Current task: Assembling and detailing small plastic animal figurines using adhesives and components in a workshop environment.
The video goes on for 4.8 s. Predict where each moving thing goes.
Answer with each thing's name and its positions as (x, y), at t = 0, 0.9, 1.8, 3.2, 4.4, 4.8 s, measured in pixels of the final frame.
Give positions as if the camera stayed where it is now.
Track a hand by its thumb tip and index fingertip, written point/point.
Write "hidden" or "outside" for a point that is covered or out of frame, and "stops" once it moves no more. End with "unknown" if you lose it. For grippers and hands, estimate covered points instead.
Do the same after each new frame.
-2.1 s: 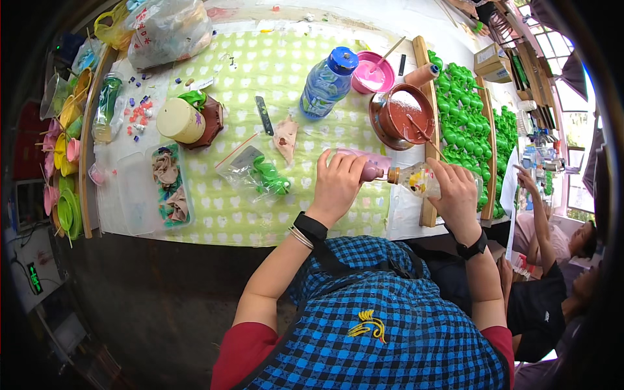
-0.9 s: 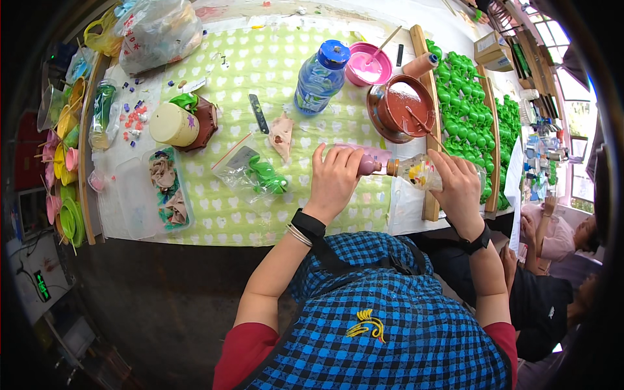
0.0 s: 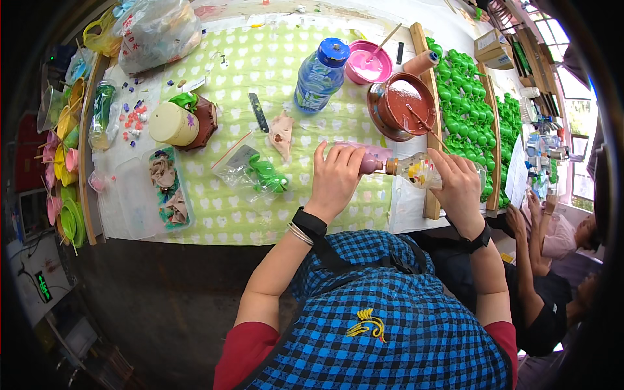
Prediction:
pink squeeze bottle: hidden (364, 170) (233, 287) (356, 212) (369, 216) (325, 237)
clear bottle with brown neck: (427, 171) (437, 182) (248, 71) (243, 73) stops
small stained beige rag: (281, 135) (281, 135) (281, 135) (398, 205) (438, 179) (407, 183)
right hand: (438, 184)/(434, 150) (421, 203)/(435, 162) (236, 91)/(251, 57) (391, 203)/(390, 194) (444, 171)/(443, 159) (416, 181)/(409, 163)

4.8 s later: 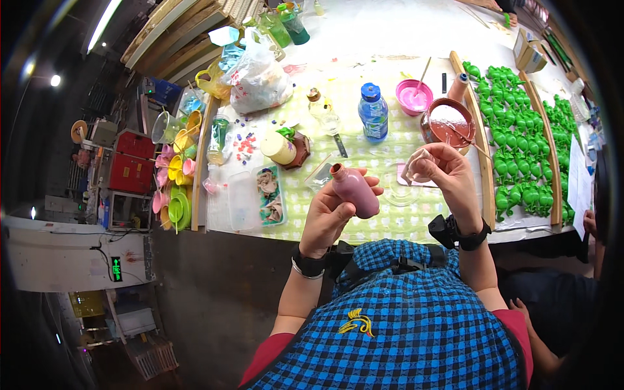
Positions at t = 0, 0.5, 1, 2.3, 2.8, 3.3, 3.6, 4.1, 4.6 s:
pink squeeze bottle: (354, 191) (351, 189) (338, 189) (401, 183) (461, 204) (500, 331) outside hidden hidden
small stained beige rag: (419, 167) (416, 180) (452, 181) (426, 202) (426, 205) (426, 205) hidden hidden hidden
left hand: (353, 207)/(362, 170) (343, 201)/(359, 164) (350, 203)/(339, 172) (411, 201)/(400, 167) (464, 226)/(462, 187) (488, 344)/(506, 329) outside unknown
right hand: (422, 162)/(420, 153) (422, 173)/(419, 167) (455, 174)/(457, 173) (438, 217)/(436, 209) (464, 233)/(464, 225) (474, 324)/(476, 318) outside/(454, 388) outside outside

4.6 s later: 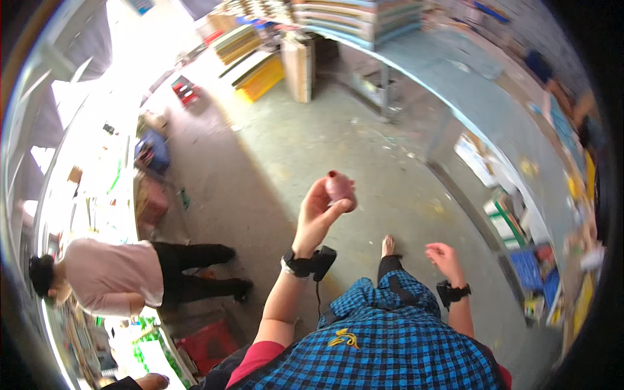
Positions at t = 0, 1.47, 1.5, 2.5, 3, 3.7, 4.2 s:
pink squeeze bottle: (340, 190) (133, 184) (132, 185) (110, 213) (112, 224) (134, 212) (112, 236)
left hand: (349, 201)/(342, 177) (136, 177)/(131, 186) (135, 178)/(130, 188) (112, 207)/(110, 218) (112, 218)/(112, 228) (134, 213)/(137, 221) (112, 229)/(112, 240)
right hand: (430, 251)/(427, 248) (154, 161)/(155, 163) (150, 164)/(151, 167) (124, 235)/(117, 243) (114, 242)/(114, 245) (148, 311)/(147, 314) (100, 245)/(102, 249)

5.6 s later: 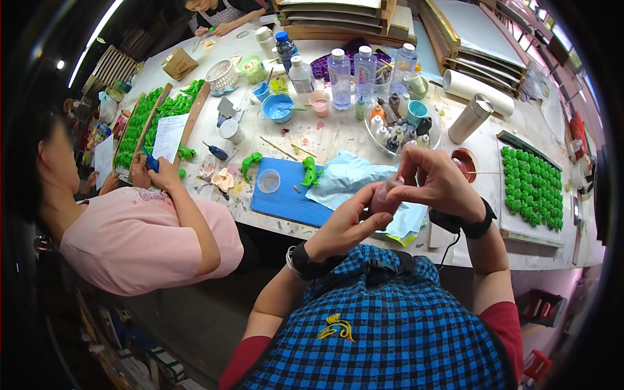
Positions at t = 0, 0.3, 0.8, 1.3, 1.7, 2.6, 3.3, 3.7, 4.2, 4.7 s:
pink squeeze bottle: (384, 200) (388, 202) (388, 203) (393, 200) (397, 199) (367, 218) (252, 307) (252, 302) (294, 235) (386, 221)
small translucent nozzle cap: (394, 182) (396, 180) (396, 177) (401, 175) (406, 175) (370, 208) (251, 304) (252, 298) (297, 228) hidden
crumpled cream cloth: (223, 179) (223, 179) (223, 179) (223, 179) (223, 179) (223, 179) (219, 181) (219, 181) (308, 180) (396, 193)
left hand: (389, 220)/(394, 189) (387, 216)/(398, 187) (388, 213)/(398, 184) (391, 207)/(404, 188) (394, 204)/(408, 187) (380, 235)/(377, 209) (270, 307)/(256, 297) (269, 301)/(257, 291) (313, 244)/(302, 224) (400, 237)/(394, 211)
right hand: (394, 196)/(392, 171) (400, 197)/(389, 176) (407, 166)/(397, 159) (398, 186)/(394, 170) (408, 170)/(388, 153) (379, 215)/(376, 193) (222, 194)/(226, 184) (224, 174)/(228, 175) (327, 169)/(315, 171) (407, 220)/(403, 197)

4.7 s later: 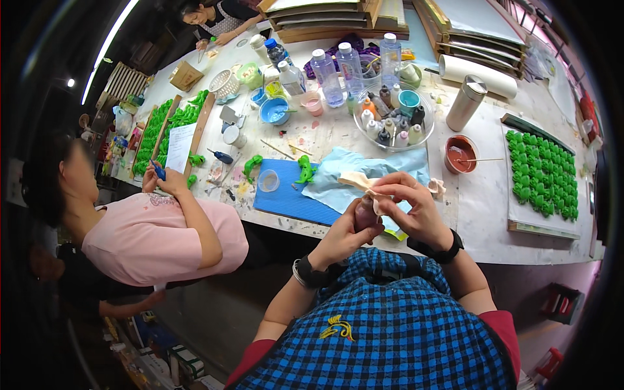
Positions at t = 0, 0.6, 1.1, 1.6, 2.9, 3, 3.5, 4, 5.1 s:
pink squeeze bottle: (367, 214) (372, 214) (513, 174) (526, 185) (439, 200) (472, 137) (441, 195) (448, 195) (342, 208)
crumpled cream cloth: (365, 186) (357, 197) (521, 107) (517, 125) (432, 137) (449, 88) (437, 158) (405, 146) (313, 190)
left hand: (380, 230)/(377, 204) (380, 220)/(387, 209) (303, 233)/(310, 219) (293, 246)/(296, 234) (240, 274)/(254, 261) (134, 360)/(169, 356) outside (262, 277)/(271, 252) (346, 214)/(355, 189)
right hand: (379, 213)/(376, 189) (380, 239)/(370, 177) (493, 168)/(502, 144) (536, 149)/(550, 125) (472, 150)/(490, 120) (470, 135)/(483, 107) (439, 198)/(489, 153) (430, 196)/(449, 155) (357, 219)/(349, 166)

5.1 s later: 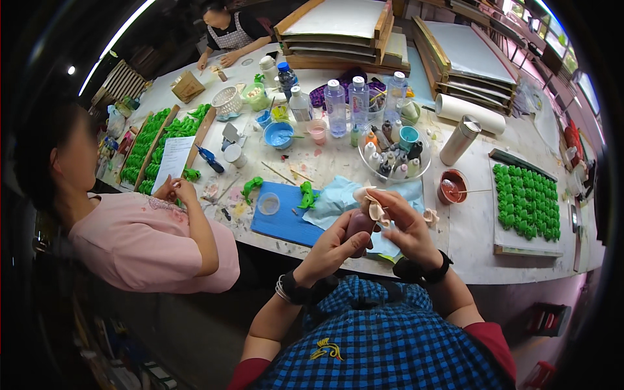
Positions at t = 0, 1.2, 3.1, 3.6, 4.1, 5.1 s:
pink squeeze bottle: (360, 230) (368, 243) hidden hidden hidden hidden
left hand: (365, 235)/(371, 213) (368, 239)/(379, 232) (504, 322)/(503, 315) (462, 290)/(457, 286) (493, 290)/(489, 288) (516, 304)/(514, 301)
right hand: (376, 239)/(372, 191) (366, 270)/(379, 204) unknown

